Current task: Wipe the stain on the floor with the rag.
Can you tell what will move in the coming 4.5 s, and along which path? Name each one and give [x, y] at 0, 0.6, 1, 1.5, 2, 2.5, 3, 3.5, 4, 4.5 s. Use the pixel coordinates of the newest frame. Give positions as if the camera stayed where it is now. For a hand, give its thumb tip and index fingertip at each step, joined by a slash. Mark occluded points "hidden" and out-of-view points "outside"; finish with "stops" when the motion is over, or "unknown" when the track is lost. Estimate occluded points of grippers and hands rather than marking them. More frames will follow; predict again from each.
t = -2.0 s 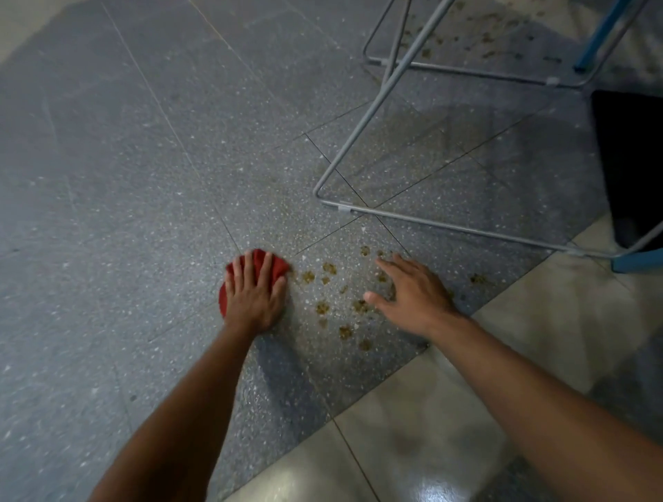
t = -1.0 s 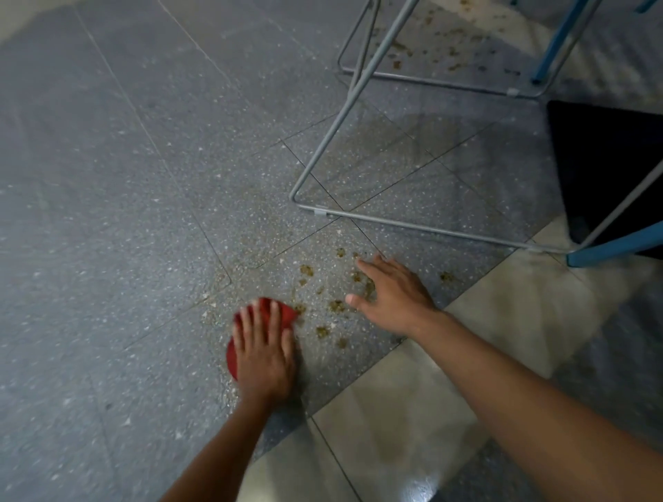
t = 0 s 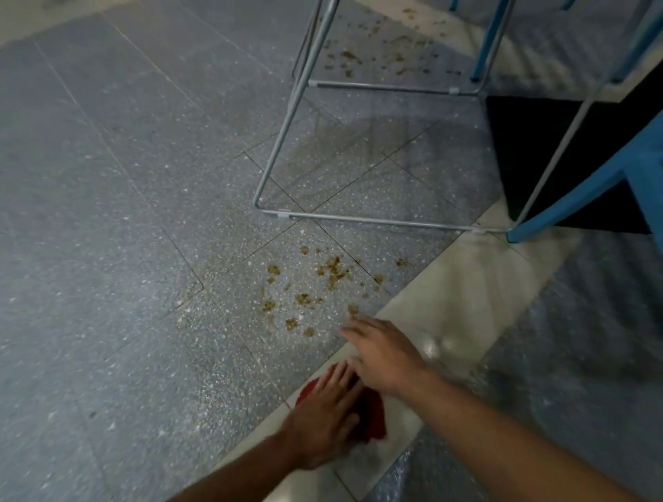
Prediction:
red round rag: [342, 404] [370, 376] [419, 284] [415, 268] [409, 267] [383, 293] [365, 309] [360, 286] [346, 300] [333, 319]
left hand: [354, 412]/[364, 375] [358, 313]/[373, 303] [342, 326]/[358, 324] [357, 328]/[368, 322] [339, 316]/[345, 307] [329, 302]/[333, 293] [320, 301]/[324, 290] [291, 300]/[296, 290] [283, 291]/[288, 282] [276, 288]/[281, 279]
right hand: [352, 353]/[342, 322] [354, 412]/[371, 387] [397, 295]/[417, 274] [395, 280]/[410, 257] [390, 280]/[404, 257] [359, 308]/[377, 282] [345, 330]/[357, 299] [345, 309]/[351, 278] [332, 327]/[336, 293] [320, 350]/[323, 311]

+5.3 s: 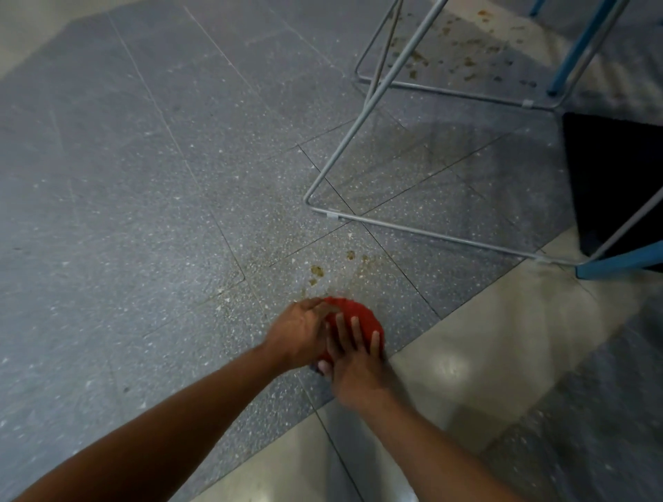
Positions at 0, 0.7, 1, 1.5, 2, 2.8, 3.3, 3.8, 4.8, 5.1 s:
red round rag: [347, 331] [335, 338] [327, 342] [329, 331] [340, 322] [318, 256] [334, 339] [475, 317] [329, 407] [373, 375]
left hand: [333, 319]/[340, 302] [344, 343]/[344, 309] [338, 360]/[345, 330] [342, 343]/[351, 315] [353, 339]/[362, 311] [345, 255]/[328, 233] [352, 358]/[361, 327] [513, 339]/[507, 310] [344, 438]/[358, 409] [400, 391]/[398, 359]
right hand: [323, 360]/[332, 322] [361, 325]/[353, 306] [397, 315]/[391, 296] [409, 310]/[408, 285] [432, 296]/[445, 274] [466, 323]/[480, 291] [473, 313]/[486, 283] [527, 327]/[546, 298] [473, 346]/[479, 315] [407, 355]/[407, 323]

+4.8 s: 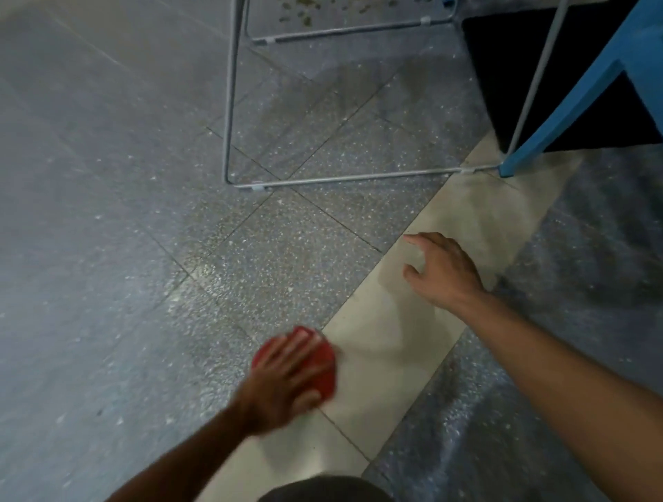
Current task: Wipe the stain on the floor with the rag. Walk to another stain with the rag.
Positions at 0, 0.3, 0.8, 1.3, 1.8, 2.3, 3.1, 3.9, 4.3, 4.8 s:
red round rag: [296, 367] [330, 326] [242, 395] [243, 333] [304, 268] [375, 359] hidden hidden hidden hidden
left hand: [317, 390]/[326, 360] [357, 331]/[350, 304] [271, 389]/[244, 362] [266, 326]/[250, 305] [325, 272]/[321, 248] [359, 327]/[373, 336] unknown
right hand: [408, 268]/[409, 238] [348, 296]/[343, 266] [348, 283]/[342, 255] [346, 257]/[338, 227] [352, 254]/[349, 225] [351, 249]/[351, 237] unknown

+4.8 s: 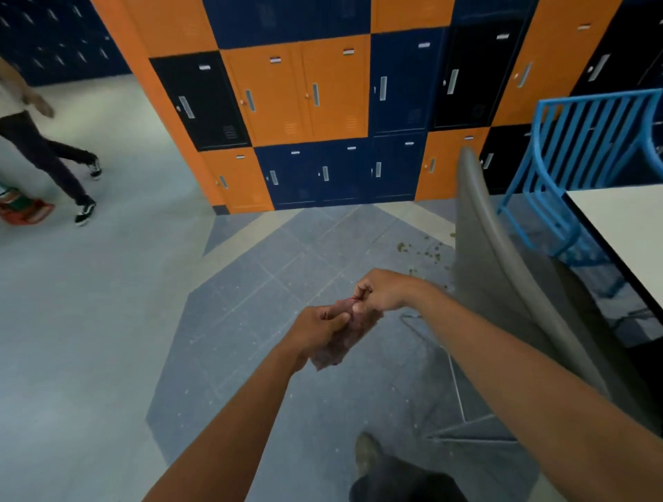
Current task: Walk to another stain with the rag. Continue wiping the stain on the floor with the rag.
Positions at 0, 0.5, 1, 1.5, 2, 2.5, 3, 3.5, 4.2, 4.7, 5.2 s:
red round rag: [345, 332] [339, 221] [357, 162] [405, 134] [451, 142] [464, 179] [463, 213] [456, 232] [455, 237] [457, 242] [454, 243]
left hand: [347, 312]/[350, 311] [341, 214]/[343, 214] [353, 162]/[351, 164] [399, 135]/[398, 137] [443, 142]/[441, 138] [458, 179]/[460, 175] [457, 213]/[459, 211] [455, 234]/[467, 233] [452, 241]/[463, 241] [452, 246]/[463, 249] [450, 246]/[460, 251]
right hand: [354, 311]/[354, 306] [352, 205]/[353, 204] [369, 157]/[371, 156] [414, 135]/[415, 133] [455, 145]/[457, 145] [463, 181]/[464, 183] [462, 215]/[464, 216] [459, 239]/[464, 240] [462, 251]/[466, 255] [465, 251]/[469, 255] [467, 256]/[472, 261]

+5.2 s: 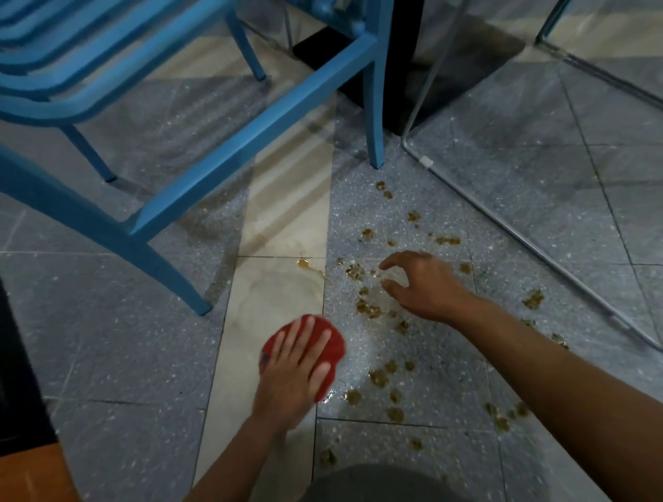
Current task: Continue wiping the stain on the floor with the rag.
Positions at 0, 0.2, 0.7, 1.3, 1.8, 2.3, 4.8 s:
red round rag: [302, 357] [277, 287] [300, 273] [357, 299] [388, 339] [405, 376] outside
left hand: [321, 361]/[320, 328] [298, 279]/[284, 255] [323, 268]/[310, 244] [380, 299]/[373, 270] [408, 347]/[410, 315] [428, 392]/[430, 355] outside/[470, 497]
right hand: [383, 281]/[381, 264] [383, 283]/[382, 265] [414, 278]/[411, 261] [433, 302]/[431, 282] [458, 316]/[453, 294] [436, 336]/[427, 311] [467, 338]/[470, 317]

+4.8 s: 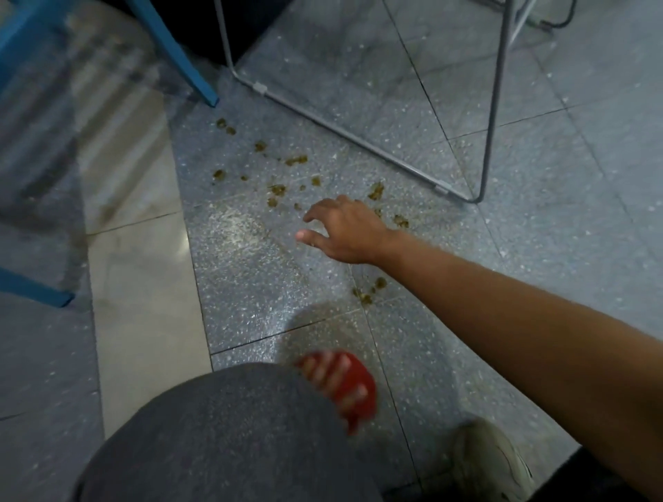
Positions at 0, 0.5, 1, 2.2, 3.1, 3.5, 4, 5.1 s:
red round rag: [335, 388] [357, 373] [377, 332] [312, 278] [409, 244] [348, 231] [313, 233] [272, 230]
left hand: [347, 400]/[355, 363] [380, 391]/[384, 360] [398, 350]/[402, 327] [335, 285]/[312, 257] [301, 192]/[295, 160] [295, 203]/[281, 181] [283, 193]/[267, 174] [296, 229]/[285, 202]
right hand: [300, 234]/[311, 218] [321, 218]/[329, 203] [398, 229]/[404, 217] [373, 275]/[371, 252] [384, 237]/[402, 216] [328, 248]/[327, 220] [290, 256]/[289, 226] [364, 215]/[379, 173]

